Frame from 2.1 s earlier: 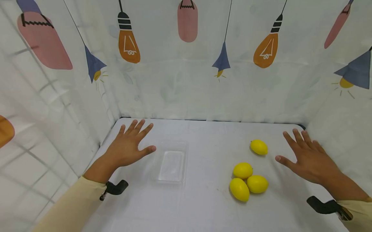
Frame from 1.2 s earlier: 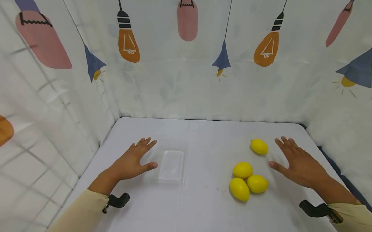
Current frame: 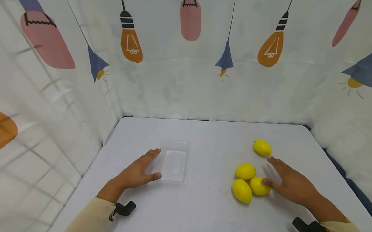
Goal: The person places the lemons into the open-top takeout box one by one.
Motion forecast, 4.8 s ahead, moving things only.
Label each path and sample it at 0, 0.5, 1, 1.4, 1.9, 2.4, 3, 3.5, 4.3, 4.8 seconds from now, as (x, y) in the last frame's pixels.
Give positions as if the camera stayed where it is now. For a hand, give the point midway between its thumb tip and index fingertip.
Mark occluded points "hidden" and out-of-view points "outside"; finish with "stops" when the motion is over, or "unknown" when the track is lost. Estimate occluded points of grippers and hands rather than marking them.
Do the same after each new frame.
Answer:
yellow lemon: (262, 148) (262, 148) (262, 148) (262, 148) (262, 148) (262, 148) (261, 148) (261, 149) (253, 146) (242, 146)
right hand: (261, 171) (265, 162) (262, 152) (260, 150) (260, 150) (260, 150) (257, 150) (255, 150) (246, 146) (235, 146)

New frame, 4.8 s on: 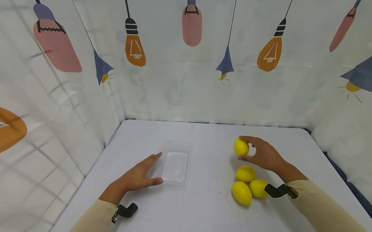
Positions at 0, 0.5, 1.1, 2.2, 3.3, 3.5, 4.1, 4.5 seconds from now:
yellow lemon: (241, 148) (230, 147) (219, 148) (200, 152) (182, 157) (180, 158) (173, 163) (170, 165)
right hand: (235, 149) (223, 149) (212, 151) (192, 155) (173, 160) (170, 161) (163, 165) (159, 167)

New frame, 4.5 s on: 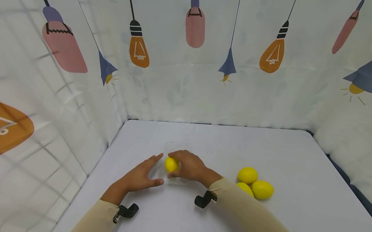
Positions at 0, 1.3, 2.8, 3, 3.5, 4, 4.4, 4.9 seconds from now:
right hand: (162, 167) (161, 170) (182, 165) (187, 164) (202, 164) (214, 165) (222, 167) (232, 169)

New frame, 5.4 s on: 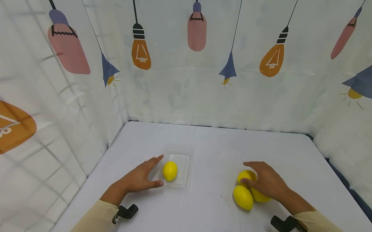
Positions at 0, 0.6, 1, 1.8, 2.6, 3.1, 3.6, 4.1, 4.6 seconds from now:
yellow lemon: (246, 178) (246, 178) (246, 176) (245, 174) (246, 172) (245, 170) (236, 166) (225, 163) (213, 163)
right hand: (238, 174) (239, 178) (239, 177) (239, 174) (238, 174) (237, 171) (227, 166) (216, 164) (206, 163)

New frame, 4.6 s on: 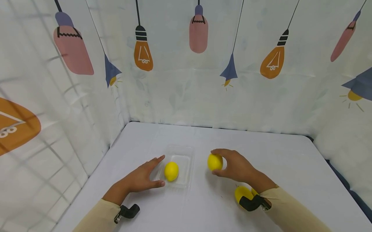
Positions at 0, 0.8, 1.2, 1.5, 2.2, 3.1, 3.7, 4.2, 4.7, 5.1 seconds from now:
yellow lemon: (215, 162) (201, 162) (196, 163) (191, 164) (185, 166) (184, 171) stops
right hand: (207, 164) (193, 165) (187, 165) (182, 166) (176, 168) (174, 173) (175, 173) (179, 171) (189, 171) (198, 170)

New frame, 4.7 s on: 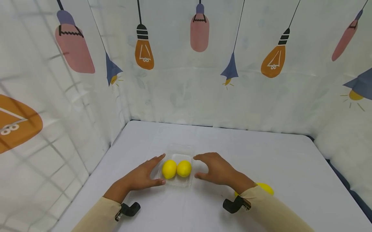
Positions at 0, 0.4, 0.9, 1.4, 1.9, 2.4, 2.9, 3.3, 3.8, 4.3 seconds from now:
yellow lemon: (237, 194) (237, 194) (237, 194) (237, 194) (237, 194) (237, 194) (244, 192) (241, 187) stops
right hand: (189, 169) (198, 169) (210, 169) (221, 172) (232, 179) (237, 191) (236, 192) (233, 187) (233, 191) (232, 191)

